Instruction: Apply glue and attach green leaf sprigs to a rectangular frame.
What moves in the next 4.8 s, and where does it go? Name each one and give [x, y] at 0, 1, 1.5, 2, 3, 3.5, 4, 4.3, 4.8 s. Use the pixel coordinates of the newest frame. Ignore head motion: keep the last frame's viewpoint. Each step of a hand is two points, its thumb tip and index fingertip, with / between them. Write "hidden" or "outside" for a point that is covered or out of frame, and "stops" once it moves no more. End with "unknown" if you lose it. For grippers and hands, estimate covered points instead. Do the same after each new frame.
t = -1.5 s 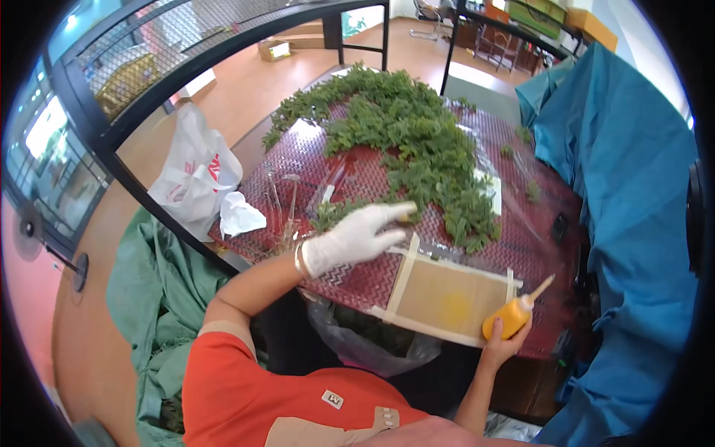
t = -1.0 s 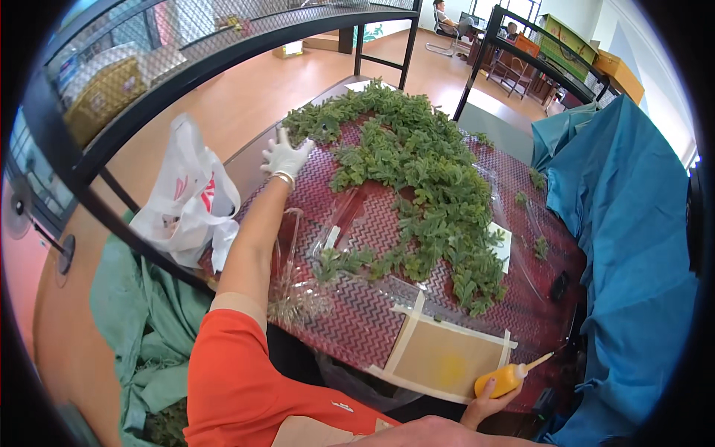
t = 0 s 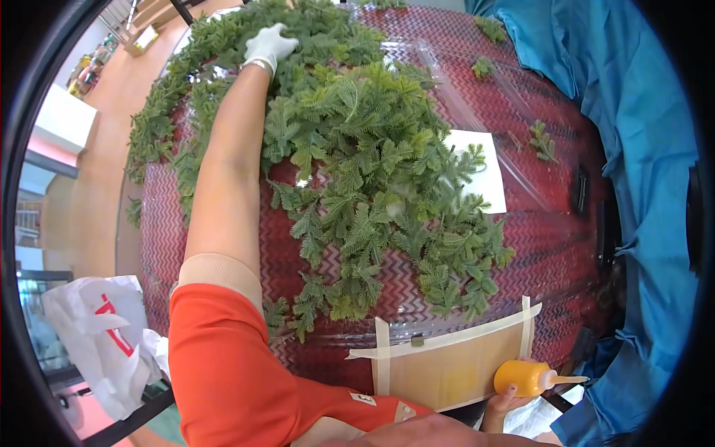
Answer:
yellow glue squeeze bottle: [523, 378] [513, 343] [511, 340] [512, 339] [518, 341] [519, 349] [514, 387] [510, 384] [512, 381]
bunch of green leaf sprigs: [274, 69] [235, 172] [228, 175] stops
green leaf sprig: hidden hidden hidden [442, 347] [437, 379] [443, 364] [440, 356] stops
left hand: [297, 47]/[285, 32] [282, 179]/[272, 149] [371, 178]/[362, 172] [417, 347]/[426, 345] [410, 374]/[437, 363] [428, 387]/[435, 365] [431, 381]/[436, 357] stops
right hand: [509, 387]/[541, 364] [496, 350]/[531, 331] [490, 346]/[528, 327] [491, 345]/[528, 327] [496, 346]/[532, 330] [497, 356]/[537, 332] [512, 396]/[516, 373] [515, 392]/[511, 374] [520, 388]/[511, 369]

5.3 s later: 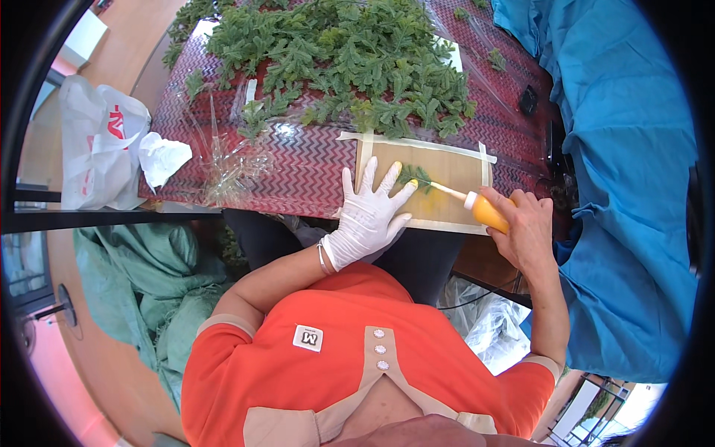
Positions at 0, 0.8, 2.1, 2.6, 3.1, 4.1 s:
green leaf sprig: [416, 177] [416, 177] [396, 247] hidden hidden hidden
left hand: [405, 215]/[413, 183] [404, 215]/[412, 184] [377, 243]/[382, 239] [368, 113]/[376, 98] [372, 139]/[373, 121] [359, 170]/[373, 144]
right hand: [496, 226]/[486, 191] [499, 224]/[489, 192] [474, 228]/[499, 196] [464, 219]/[496, 190] unknown

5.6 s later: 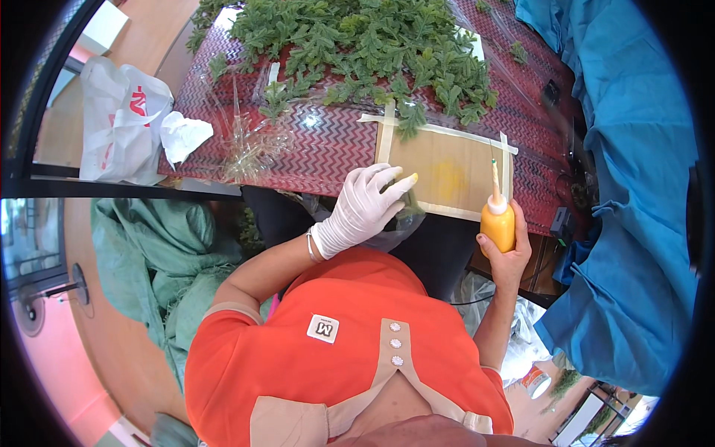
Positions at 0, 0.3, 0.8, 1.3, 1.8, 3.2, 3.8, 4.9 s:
yellow glue squeeze bottle: [497, 226] [497, 226] [499, 230] [499, 229] [496, 232] [496, 237] stops
long green leaf sprig: [409, 201] [411, 201] [425, 173] [424, 175] [430, 167] [432, 154] [446, 153] [444, 175]
left hand: [395, 205]/[409, 181] [402, 203]/[419, 165] [399, 189]/[419, 156] [401, 205]/[419, 175] [406, 203]/[424, 172] [412, 195]/[424, 163] [423, 151]/[434, 137] [430, 159]/[443, 151]
right hand: [478, 238]/[508, 203] [477, 238]/[508, 204] [479, 241]/[510, 207] [478, 241]/[508, 207] [479, 248]/[505, 208] [480, 253]/[504, 213] [482, 253]/[507, 213] [482, 258]/[508, 220]

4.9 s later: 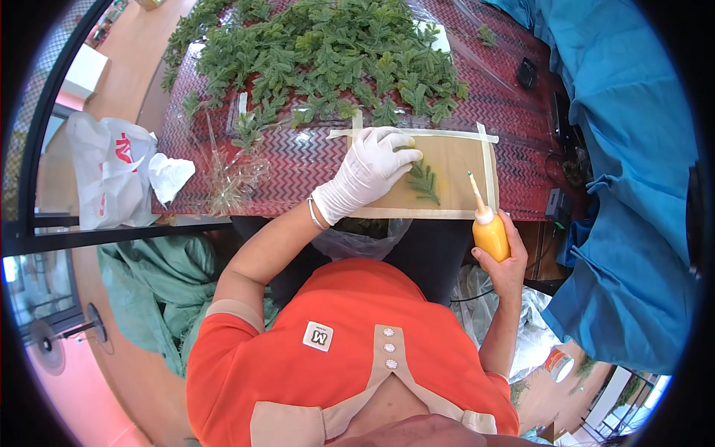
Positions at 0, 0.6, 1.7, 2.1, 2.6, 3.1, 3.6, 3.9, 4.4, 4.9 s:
yellow glue squeeze bottle: [490, 236] [495, 240] [497, 244] [498, 232] [499, 213] [497, 208] [501, 209] [503, 214] [508, 224] [515, 233]
long green leaf sprig: [422, 178] [434, 172] [448, 167] stops
left hand: [405, 164]/[416, 154] [423, 194]/[438, 168] [426, 195]/[446, 171] stops
right hand: [474, 255]/[497, 213] [478, 257]/[503, 218] [484, 264]/[505, 221] [488, 252]/[505, 209] [497, 234]/[505, 190] [497, 228]/[502, 185] [504, 229]/[507, 188] [507, 234]/[510, 193] [512, 242]/[515, 203] [518, 251]/[523, 213]

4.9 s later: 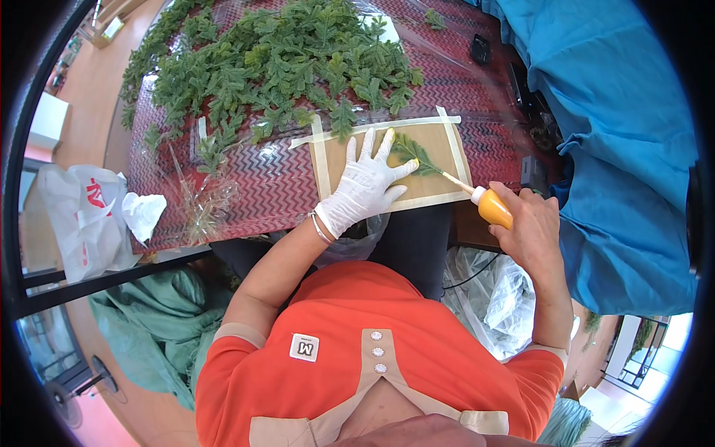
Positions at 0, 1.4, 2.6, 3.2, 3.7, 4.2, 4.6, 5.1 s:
yellow glue squeeze bottle: [493, 208] [491, 202] [469, 204] [448, 174] [447, 168] [463, 173] [471, 179] [490, 189]
long green leaf sprig: [412, 152] [238, 276] hidden hidden hidden hidden hidden hidden
green leaf sprig: [342, 118] [342, 118] [366, 159] stops
right hand: [500, 225]/[498, 187] [482, 223]/[496, 178] [464, 228]/[469, 180] [458, 191]/[442, 153] [461, 184]/[441, 150] [477, 188]/[460, 154] [483, 194]/[467, 159] [486, 210]/[489, 165]

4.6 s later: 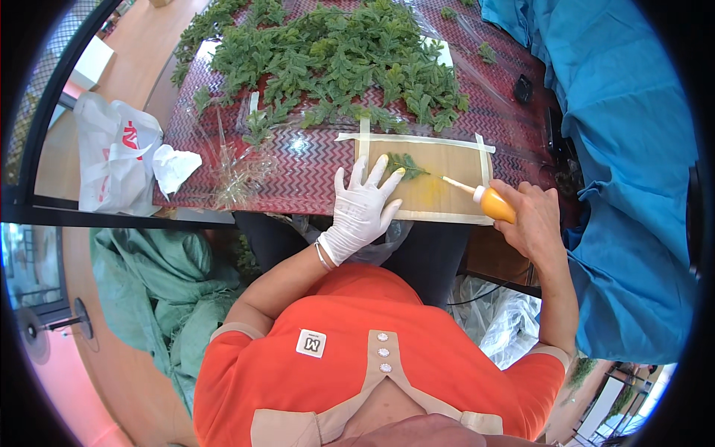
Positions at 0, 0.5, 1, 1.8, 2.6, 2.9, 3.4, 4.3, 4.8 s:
yellow glue squeeze bottle: [496, 205] [511, 218] [504, 221] [500, 230] [492, 233] [494, 233] [487, 221] [460, 189] [463, 195]
green leaf sprig: [404, 167] [404, 167] [396, 243] hidden hidden hidden hidden hidden hidden
small green leaf sprig: [387, 121] [387, 121] [387, 121] [416, 162] [402, 169] [396, 166] [394, 154] [397, 155] [399, 159]
left hand: [394, 202]/[397, 172] [386, 219]/[397, 192] [385, 244]/[400, 226] [397, 157]/[410, 140] [399, 165]/[427, 147] [379, 195]/[388, 168] [384, 191]/[391, 162] [396, 196]/[395, 166] [394, 196]/[394, 164]
right hand: [504, 221]/[496, 186] [504, 237]/[513, 196] [490, 236]/[512, 196] [483, 246]/[507, 207] [475, 248]/[498, 208] [478, 249]/[500, 209] [475, 241]/[488, 196] [469, 209]/[463, 168] [477, 211]/[467, 172]

